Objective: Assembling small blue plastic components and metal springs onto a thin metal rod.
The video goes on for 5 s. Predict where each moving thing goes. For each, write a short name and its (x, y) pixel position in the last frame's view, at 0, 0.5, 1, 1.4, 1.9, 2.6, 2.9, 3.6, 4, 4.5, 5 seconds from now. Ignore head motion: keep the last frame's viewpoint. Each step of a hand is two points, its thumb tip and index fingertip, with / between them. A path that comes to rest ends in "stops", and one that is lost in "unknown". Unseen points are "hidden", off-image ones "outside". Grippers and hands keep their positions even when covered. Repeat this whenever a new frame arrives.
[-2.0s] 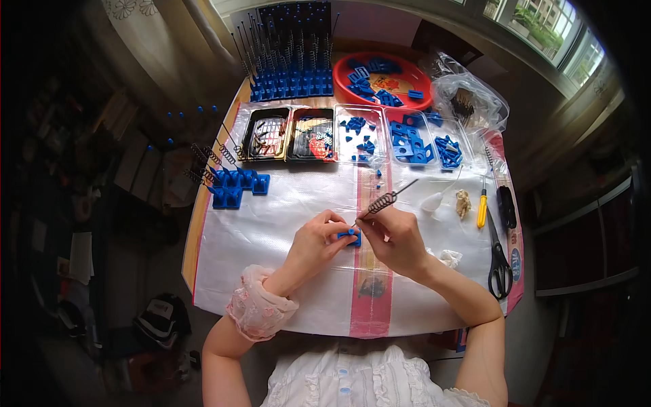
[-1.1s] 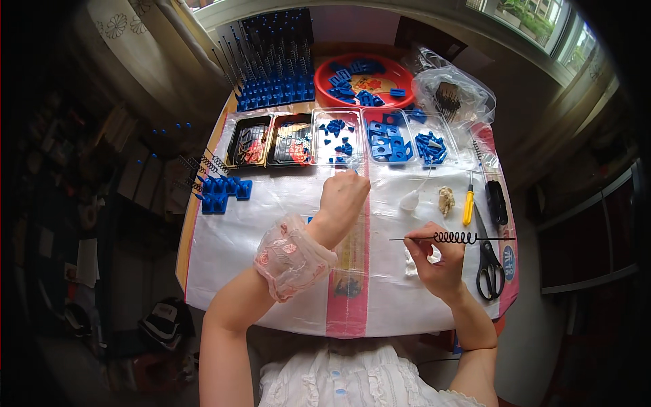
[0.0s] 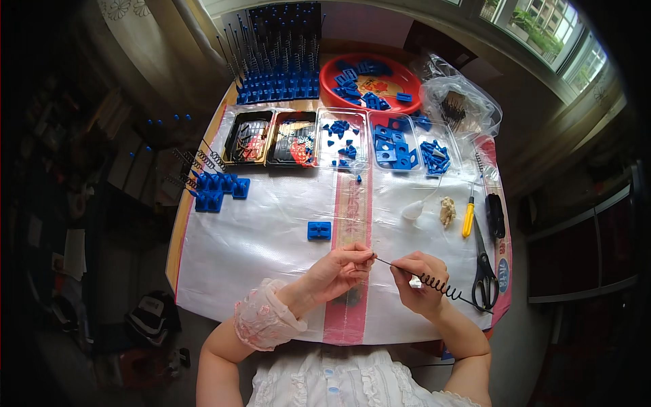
thin metal rod with black coil spring: (432, 284) (432, 284) (429, 285) (443, 268) (414, 307) (430, 275) (430, 269) (412, 264) (358, 280) (310, 227) (305, 222)
tiny blue plastic cap: (373, 256) (374, 258) (374, 259) (376, 260) (376, 261) hidden hidden (357, 214) stops
small white glue bottle with needle nozzle: (412, 211) (412, 211) (412, 211) (412, 211) (412, 211) (412, 211) (412, 211) (412, 211) (412, 211) (413, 211) (439, 217)
left hand: (368, 250)/(368, 253) (369, 254)/(369, 258) (370, 254)/(369, 259) (370, 257)/(370, 260) (368, 257)/(369, 259) (353, 213)/(356, 214) (350, 216)/(353, 212) (316, 233)/(315, 207) (361, 279)/(375, 264) (328, 235)/(328, 223) (322, 228)/(322, 218)
right hand: (389, 267)/(395, 264) (390, 267)/(394, 264) (390, 267)/(393, 265) (392, 263)/(397, 261) (386, 276)/(388, 272) (397, 260)/(401, 260) (399, 257)/(404, 257) (400, 253)/(404, 256) (381, 265)/(385, 265) (410, 221)/(419, 202) (429, 223)/(433, 215)

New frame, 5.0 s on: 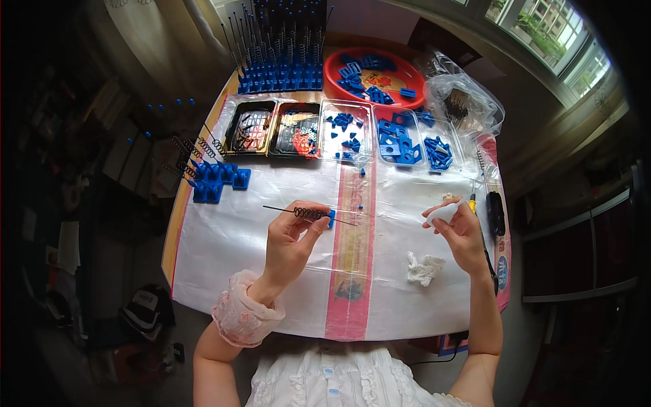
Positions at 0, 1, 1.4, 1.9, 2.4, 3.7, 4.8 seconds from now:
small white glue bottle with needle nozzle: (444, 213) (451, 223) (447, 226) (446, 228) (445, 229) (446, 236) (446, 236)
right hand: (434, 218)/(437, 211) (453, 214)/(454, 217) (452, 216)/(452, 221) (451, 218)/(451, 223) (452, 219)/(452, 224) (449, 230)/(453, 231) (450, 229)/(453, 231)

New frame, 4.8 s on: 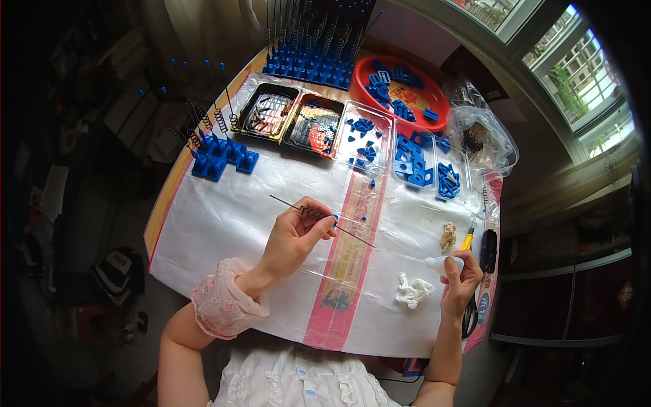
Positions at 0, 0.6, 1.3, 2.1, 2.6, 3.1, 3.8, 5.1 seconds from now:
thin metal rod with black coil spring: (317, 217) (316, 217) (315, 217) (381, 212) (377, 209) (378, 207) (389, 210) (448, 245)
small white glue bottle with needle nozzle: (441, 265) (442, 264) (444, 262) (450, 244) (448, 224) (423, 215) stops
right hand: (446, 258)/(449, 260) (446, 259)/(448, 261) (454, 255)/(454, 258) (438, 249)/(447, 232) (435, 223)/(441, 214) (409, 219)/(422, 208) (385, 248)/(386, 239) (418, 253)/(421, 252)

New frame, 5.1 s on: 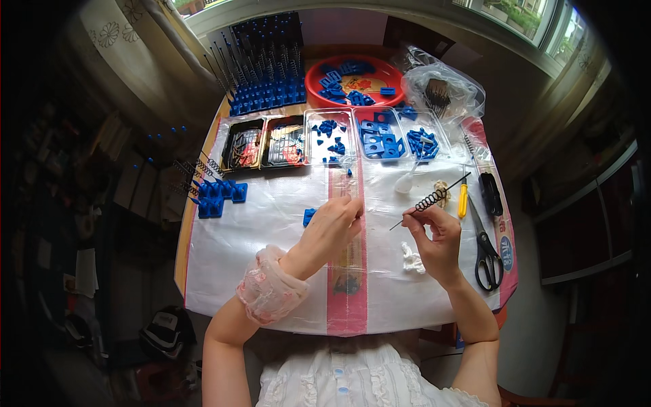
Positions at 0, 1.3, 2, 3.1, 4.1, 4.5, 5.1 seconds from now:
thin metal rod with black coil spring: (430, 200) (432, 235) (428, 237) (428, 236) (426, 237) (425, 237) (421, 239)
left hand: (355, 218)/(356, 213) (364, 245)/(372, 245) stops
right hand: (404, 218)/(406, 216) (390, 241)/(395, 237) stops

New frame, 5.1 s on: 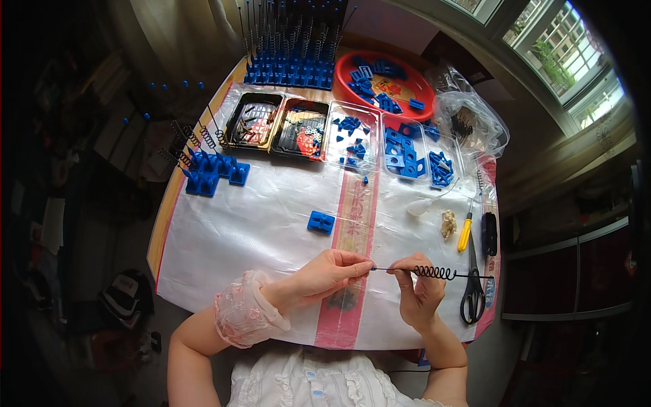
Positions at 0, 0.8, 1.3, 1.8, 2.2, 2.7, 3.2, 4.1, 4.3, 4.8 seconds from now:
thin metal rod with black coil spring: (432, 272) (427, 265) (423, 258) (387, 235) stops
tiny blue plastic cap: (373, 268) (372, 268) (371, 268) (366, 260) (362, 253) hidden hidden hidden hidden hidden
crumpled white tissue: (423, 284) (423, 284) (423, 284) (423, 284) (423, 284) (415, 283) (412, 282) (377, 271) (374, 271) (372, 274)
left hand: (368, 264)/(375, 266) (366, 264)/(374, 266) (365, 263)/(372, 265) (370, 253)/(384, 224) (376, 243)/(385, 231) (381, 244)/(386, 231) (381, 248)/(385, 233) (378, 245)/(384, 231) stops
right hand: (392, 267)/(394, 267) (389, 265)/(391, 266) (390, 262)/(390, 262) (374, 248)/(377, 243) (368, 246)/(373, 239) (415, 276)/(421, 270) (411, 294)/(411, 277) (370, 250)/(370, 248) (368, 251)/(368, 249) (364, 255)/(365, 252)

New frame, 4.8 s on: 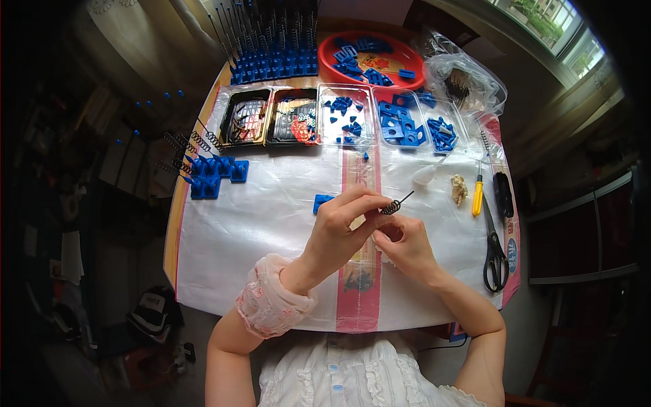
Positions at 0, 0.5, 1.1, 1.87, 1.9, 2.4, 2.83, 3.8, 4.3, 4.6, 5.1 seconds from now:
crumpled white tissue: (386, 250) (388, 253) (392, 247) (397, 238) (397, 238) hidden hidden hidden hidden hidden (432, 232)
right hand: (376, 233)/(377, 229) (378, 234)/(379, 233) (379, 229)/(375, 221) (381, 237)/(384, 233) (381, 237)/(384, 233) (379, 238)/(383, 237) (379, 237)/(381, 236) (379, 236)/(379, 232) (377, 228)/(373, 219) (379, 232)/(377, 226) (435, 216)/(436, 216)

